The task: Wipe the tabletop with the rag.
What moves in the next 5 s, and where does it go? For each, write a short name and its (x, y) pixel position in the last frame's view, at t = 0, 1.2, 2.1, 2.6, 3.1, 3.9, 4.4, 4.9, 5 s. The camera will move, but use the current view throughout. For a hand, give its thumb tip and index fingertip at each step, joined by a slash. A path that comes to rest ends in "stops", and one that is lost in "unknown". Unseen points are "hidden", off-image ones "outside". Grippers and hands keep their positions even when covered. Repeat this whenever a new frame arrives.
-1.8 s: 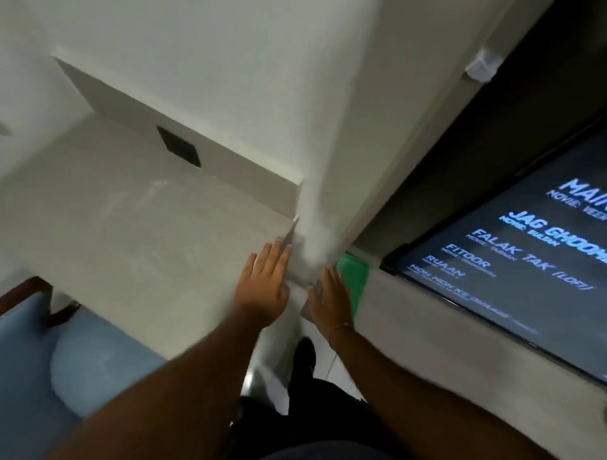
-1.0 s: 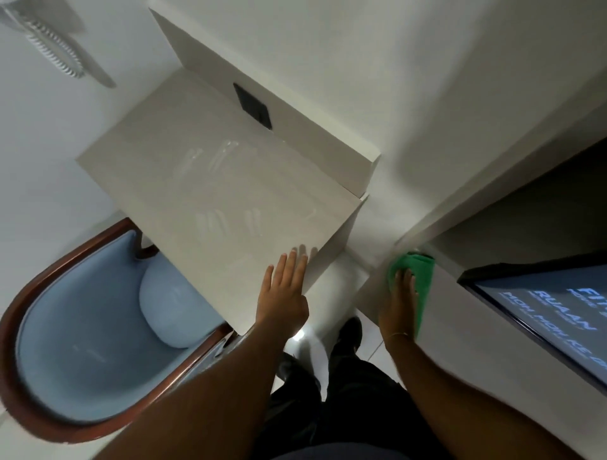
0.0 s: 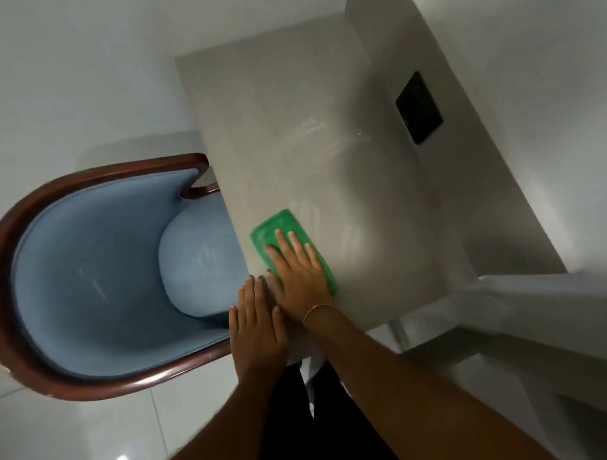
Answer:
green rag: (290, 250) (375, 150) (265, 101) (370, 162) (313, 113) (303, 210) (406, 152) (379, 261) (331, 274)
left hand: (273, 308)/(257, 281) (268, 258)/(248, 235) (239, 174)/(222, 152) (240, 164)/(223, 143) (241, 163)/(224, 143) (242, 166)/(223, 145) (274, 213)/(259, 191) (274, 235)/(260, 214) (274, 249)/(262, 226)
right hand: (270, 272)/(271, 244) (361, 169)/(362, 146) (254, 121)/(248, 101) (356, 180)/(367, 161) (300, 135)/(298, 114) (284, 230)/(288, 202) (388, 169)/(394, 147) (352, 281)/(368, 252) (309, 301)/(314, 267)

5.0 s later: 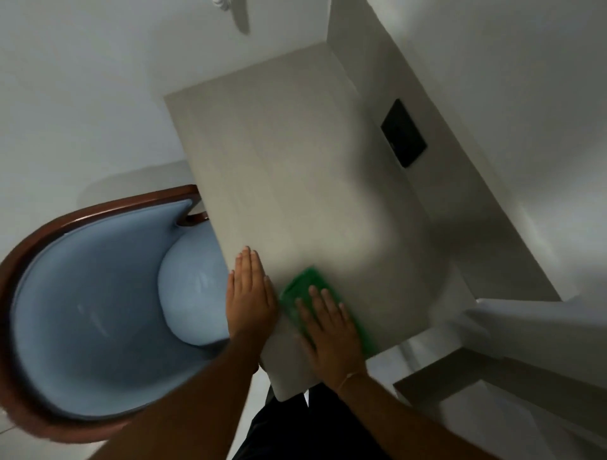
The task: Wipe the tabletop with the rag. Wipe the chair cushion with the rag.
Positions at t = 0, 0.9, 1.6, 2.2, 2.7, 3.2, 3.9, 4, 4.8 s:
green rag: (321, 305) (157, 290) (62, 282) (115, 347) (97, 290) (165, 360) (188, 289) (180, 310) (178, 314)
left hand: (263, 280)/(250, 256) (101, 342)/(81, 317) (37, 355)/(18, 322) (36, 360)/(11, 323) (35, 360)/(9, 325) (36, 360)/(14, 326) (164, 350)/(154, 325) (163, 347)/(155, 324) (170, 342)/(161, 325)
right hand: (300, 332)/(305, 297) (162, 312)/(162, 279) (42, 302)/(71, 277) (92, 356)/(118, 336) (72, 307)/(103, 287) (148, 369)/(165, 351) (190, 310)/(186, 291) (185, 331)/(172, 316) (180, 333)/(167, 322)

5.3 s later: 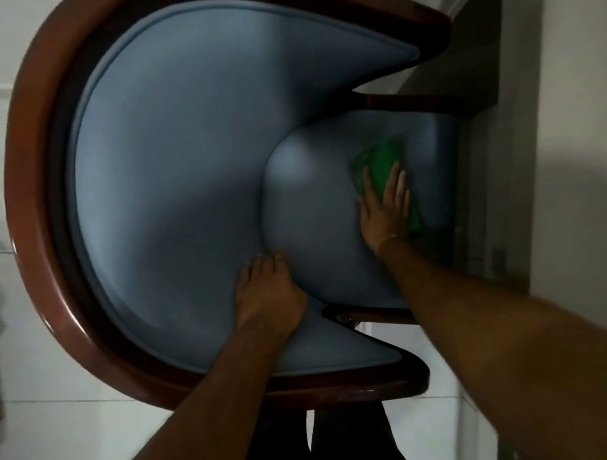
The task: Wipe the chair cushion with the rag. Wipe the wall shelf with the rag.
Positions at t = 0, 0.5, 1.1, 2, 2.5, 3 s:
green rag: (383, 178) (298, 230) (423, 215) hidden hidden outside
right hand: (361, 199)/(369, 171) (301, 257)/(285, 233) (409, 248)/(421, 210) unknown

